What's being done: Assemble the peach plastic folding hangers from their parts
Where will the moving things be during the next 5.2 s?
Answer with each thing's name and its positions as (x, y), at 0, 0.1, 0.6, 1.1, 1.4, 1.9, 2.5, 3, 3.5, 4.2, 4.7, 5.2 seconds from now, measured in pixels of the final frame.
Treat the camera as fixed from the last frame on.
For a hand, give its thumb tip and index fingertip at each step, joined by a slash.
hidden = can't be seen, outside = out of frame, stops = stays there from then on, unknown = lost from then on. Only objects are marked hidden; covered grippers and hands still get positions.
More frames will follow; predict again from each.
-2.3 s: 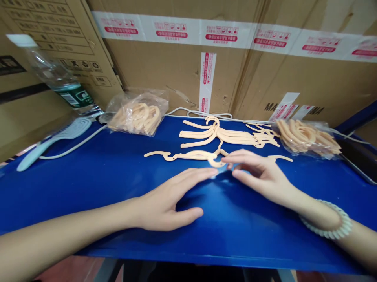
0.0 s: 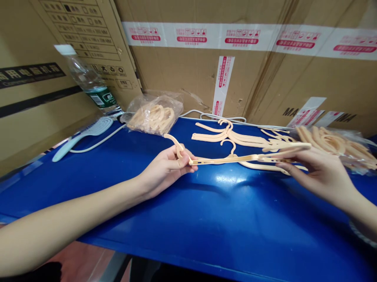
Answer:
peach hanger body: (254, 157) (252, 158) (243, 159) (243, 144) (253, 125) (232, 158) (238, 164) stops
peach curved hanger end piece: (179, 149) (179, 149) (174, 148) (169, 146) (176, 130) (175, 167) (177, 165) (178, 162) stops
left hand: (198, 157)/(188, 160) (197, 158)/(186, 161) (197, 159)/(182, 157) (193, 151)/(181, 153) (198, 159)/(197, 160) (206, 217)/(226, 209) (206, 203)/(219, 190) (205, 197)/(215, 185) (204, 189)/(211, 183) (201, 182)/(209, 172) (193, 164)/(195, 160) (192, 164)/(194, 160)
right hand: (280, 161)/(277, 161) (279, 162)/(277, 163) (275, 167)/(273, 168) (271, 168)/(268, 167) (278, 162)/(275, 155) (268, 176)/(267, 176) (274, 176)/(273, 178) (279, 176)/(274, 174) (288, 176)/(281, 167) (291, 180)/(285, 173) (290, 180)/(288, 175) (291, 176)/(288, 174)

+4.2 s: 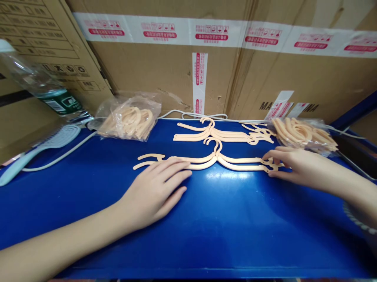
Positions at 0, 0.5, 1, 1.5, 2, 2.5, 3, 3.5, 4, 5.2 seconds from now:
left hand: (182, 183)/(190, 172) (174, 166)/(176, 160) (173, 166)/(176, 161) (182, 184)/(194, 177) (186, 199)/(199, 196) (180, 195)/(189, 198) (178, 193)/(182, 199) (185, 195)/(184, 198) (186, 196)/(192, 196) (186, 198)/(193, 199)
right hand: (269, 169)/(264, 162) (268, 168)/(267, 164) (268, 165)/(267, 163) (269, 164)/(266, 162) (262, 183)/(261, 188) (255, 187)/(254, 194) (255, 187)/(254, 193) (253, 187)/(253, 194) (279, 137)/(273, 137) (270, 126)/(265, 125)

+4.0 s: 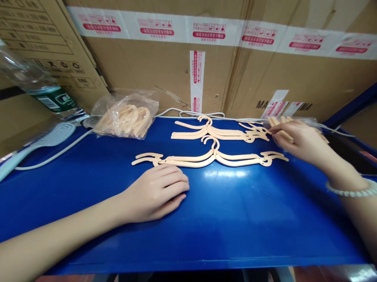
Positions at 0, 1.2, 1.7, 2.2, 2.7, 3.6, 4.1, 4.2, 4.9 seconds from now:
peach hanger body: (208, 132) (208, 132) (208, 132) (208, 132) (206, 130) (220, 131) (233, 150) (233, 151) (227, 159)
peach curved hanger end piece: hidden (263, 119) (260, 119) (185, 162) (173, 164) (143, 141) (149, 142) (151, 142) (148, 145)
left hand: (184, 192)/(189, 191) (184, 193)/(191, 194) (185, 195)/(192, 196) (188, 183)/(182, 181) (187, 173)/(187, 178) (163, 146)/(160, 146) (170, 154)/(165, 155) (170, 153)/(166, 155) (168, 155)/(159, 159)
right hand: (274, 135)/(268, 135) (266, 124)/(261, 123) (264, 115)/(261, 119) (190, 184)/(196, 184) (219, 144)/(214, 136) (240, 149)/(236, 143) (248, 156)/(245, 153) (247, 158)/(243, 154) (243, 162)/(239, 159)

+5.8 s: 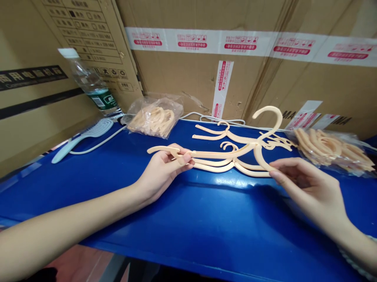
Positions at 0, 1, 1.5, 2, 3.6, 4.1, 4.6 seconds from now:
peach hanger body: (256, 143) (235, 171) (234, 167) (234, 165) stops
peach curved hanger end piece: (171, 150) (175, 170) (179, 162) stops
left hand: (197, 157)/(189, 158) (208, 219)/(220, 202) (205, 220)/(220, 196) (205, 220)/(220, 194) (205, 224)/(221, 195) (206, 223)/(221, 197) (207, 221)/(223, 191)
right hand: (271, 171)/(271, 167) (264, 183)/(263, 186) (267, 177)/(264, 180) (267, 178)/(262, 179) unknown

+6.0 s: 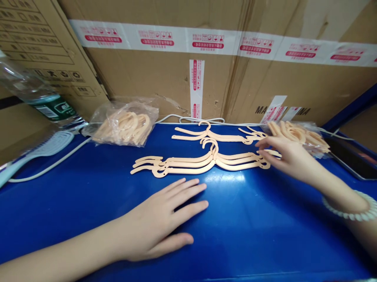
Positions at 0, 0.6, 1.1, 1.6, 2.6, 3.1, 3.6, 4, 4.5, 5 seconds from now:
peach hanger body: (207, 134) (207, 134) (207, 134) (207, 134) (207, 134) (207, 134) (207, 134) (210, 134) (229, 130) (229, 146)
peach curved hanger end piece: hidden hidden hidden hidden (258, 128) (190, 192) (157, 169) (129, 150) (137, 150) (150, 154)
left hand: (190, 237)/(208, 205) (191, 243)/(209, 211) (190, 244)/(211, 211) (190, 244)/(210, 212) (191, 246)/(209, 212) (195, 204)/(199, 179) (170, 165)/(168, 173) (158, 156)/(150, 152) (161, 149)/(154, 155) (170, 160)/(161, 162)
right hand: (260, 151)/(257, 149) (274, 138)/(267, 136) (271, 141)/(263, 142) (272, 140)/(263, 141) (257, 131)/(257, 131) (194, 201)/(203, 189) (234, 141)/(228, 138) (230, 140)/(231, 141) (249, 149)/(246, 146) (248, 158)/(247, 157)

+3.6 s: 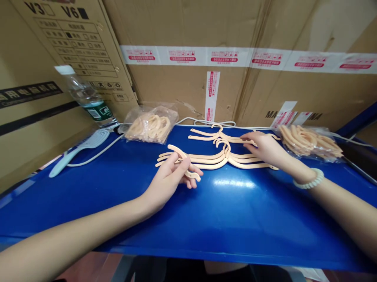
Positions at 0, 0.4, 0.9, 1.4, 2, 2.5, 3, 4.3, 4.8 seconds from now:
peach hanger body: (220, 136) (222, 136) (241, 131) (242, 145) (242, 147) (244, 149) (237, 153) (238, 137) (228, 155)
peach curved hanger end piece: (184, 159) (164, 144) (168, 145) (178, 148) (179, 150) (180, 150) (175, 149) (167, 147) (172, 173)
left hand: (196, 156)/(191, 164) (186, 149)/(177, 146) (186, 145)/(180, 150) (193, 154)/(185, 155) (190, 156)/(185, 156) (191, 156)/(187, 156) (194, 157)/(184, 160) (189, 150)/(180, 152) (208, 213)/(223, 202)
right hand: (245, 142)/(240, 140) (241, 141)/(242, 143) (260, 148)/(257, 146) (259, 155)/(258, 155) (261, 155)/(260, 154) (262, 155)/(260, 154) (258, 159)/(257, 159) (257, 158)/(256, 156) (253, 171)/(256, 171)

